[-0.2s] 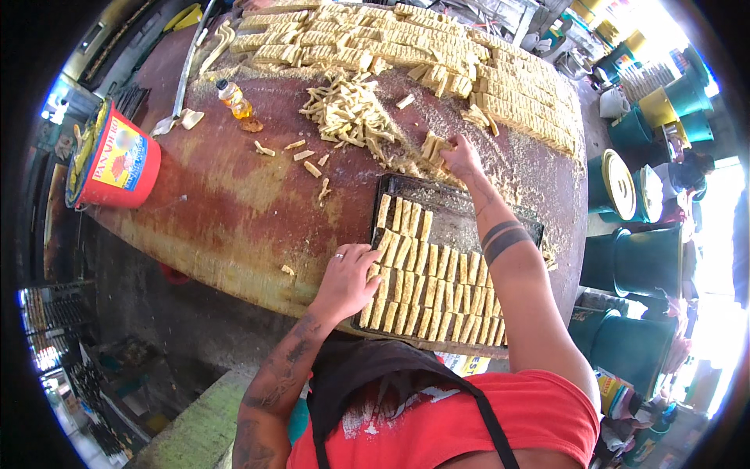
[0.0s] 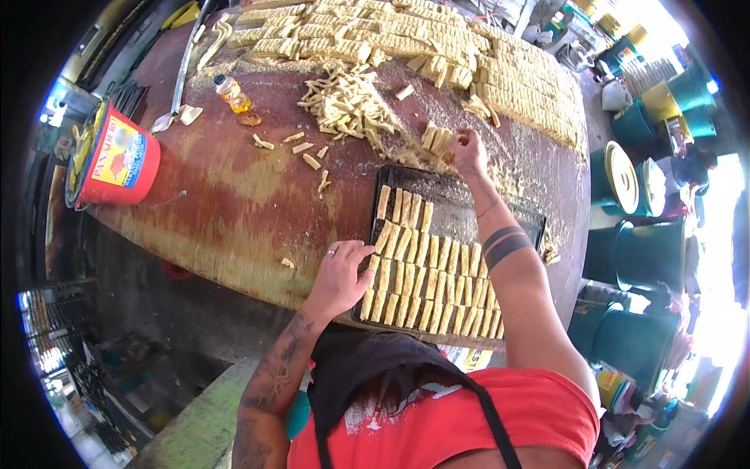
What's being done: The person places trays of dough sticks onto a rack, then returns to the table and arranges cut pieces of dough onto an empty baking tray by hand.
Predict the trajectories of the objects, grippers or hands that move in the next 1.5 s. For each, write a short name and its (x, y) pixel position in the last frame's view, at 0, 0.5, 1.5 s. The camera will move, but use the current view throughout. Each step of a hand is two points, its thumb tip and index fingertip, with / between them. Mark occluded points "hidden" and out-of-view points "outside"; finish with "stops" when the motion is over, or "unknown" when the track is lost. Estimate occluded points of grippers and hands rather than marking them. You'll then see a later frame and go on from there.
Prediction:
small bunch of cut dough sticks: (456, 143) (451, 211) (460, 211)
left hand: (371, 272)/(371, 247) (431, 261)/(436, 237) (440, 258)/(446, 233)
right hand: (449, 138)/(458, 131) (450, 203)/(452, 191) (474, 150)/(480, 142)

